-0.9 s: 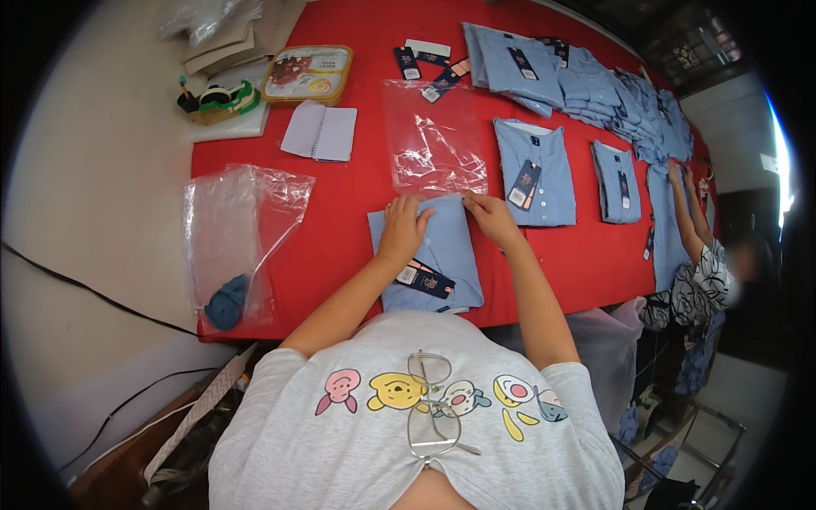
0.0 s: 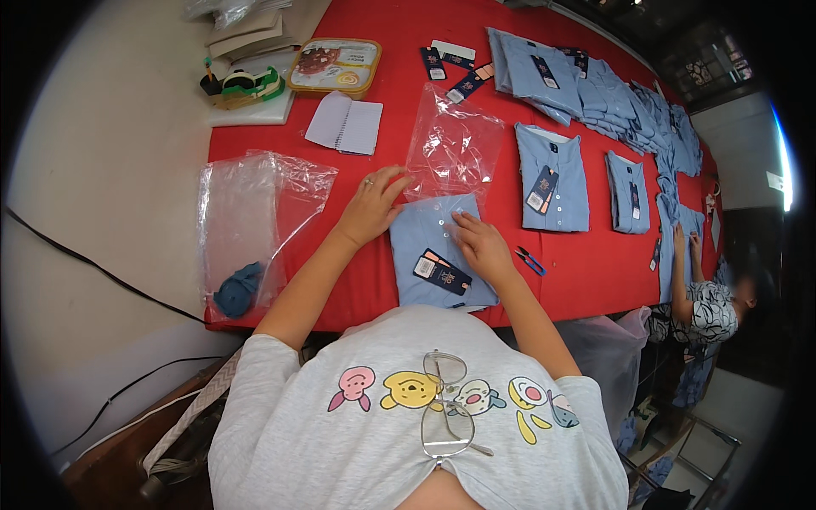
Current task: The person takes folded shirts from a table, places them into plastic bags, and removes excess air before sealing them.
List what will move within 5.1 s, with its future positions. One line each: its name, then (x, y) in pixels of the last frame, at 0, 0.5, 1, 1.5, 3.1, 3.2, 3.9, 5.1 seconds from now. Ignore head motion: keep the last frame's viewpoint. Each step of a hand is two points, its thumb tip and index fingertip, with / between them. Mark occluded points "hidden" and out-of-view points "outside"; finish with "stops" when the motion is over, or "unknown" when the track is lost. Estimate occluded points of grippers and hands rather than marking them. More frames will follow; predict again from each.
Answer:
folded light blue shirt with hang tags: (440, 252) (441, 254) (442, 254) (443, 255) (444, 253) (444, 253) (444, 257) (453, 267)
clear plastic bag: (454, 147) (440, 142) (428, 146) (425, 152) (437, 205) (439, 207) (441, 213) (455, 234)
left hand: (400, 207)/(409, 184) (388, 196)/(398, 188) (387, 211)/(389, 206) (388, 223)/(385, 220) (402, 300)/(399, 296) (403, 300)/(399, 297) (412, 300)/(413, 294) (424, 331)/(425, 318)
right hand: (457, 239)/(447, 223) (428, 273)/(423, 242) (408, 241)/(413, 209) (416, 234)/(424, 205) (495, 271)/(495, 267) (496, 271)/(498, 268) (455, 309)/(455, 294) (488, 317)/(491, 313)

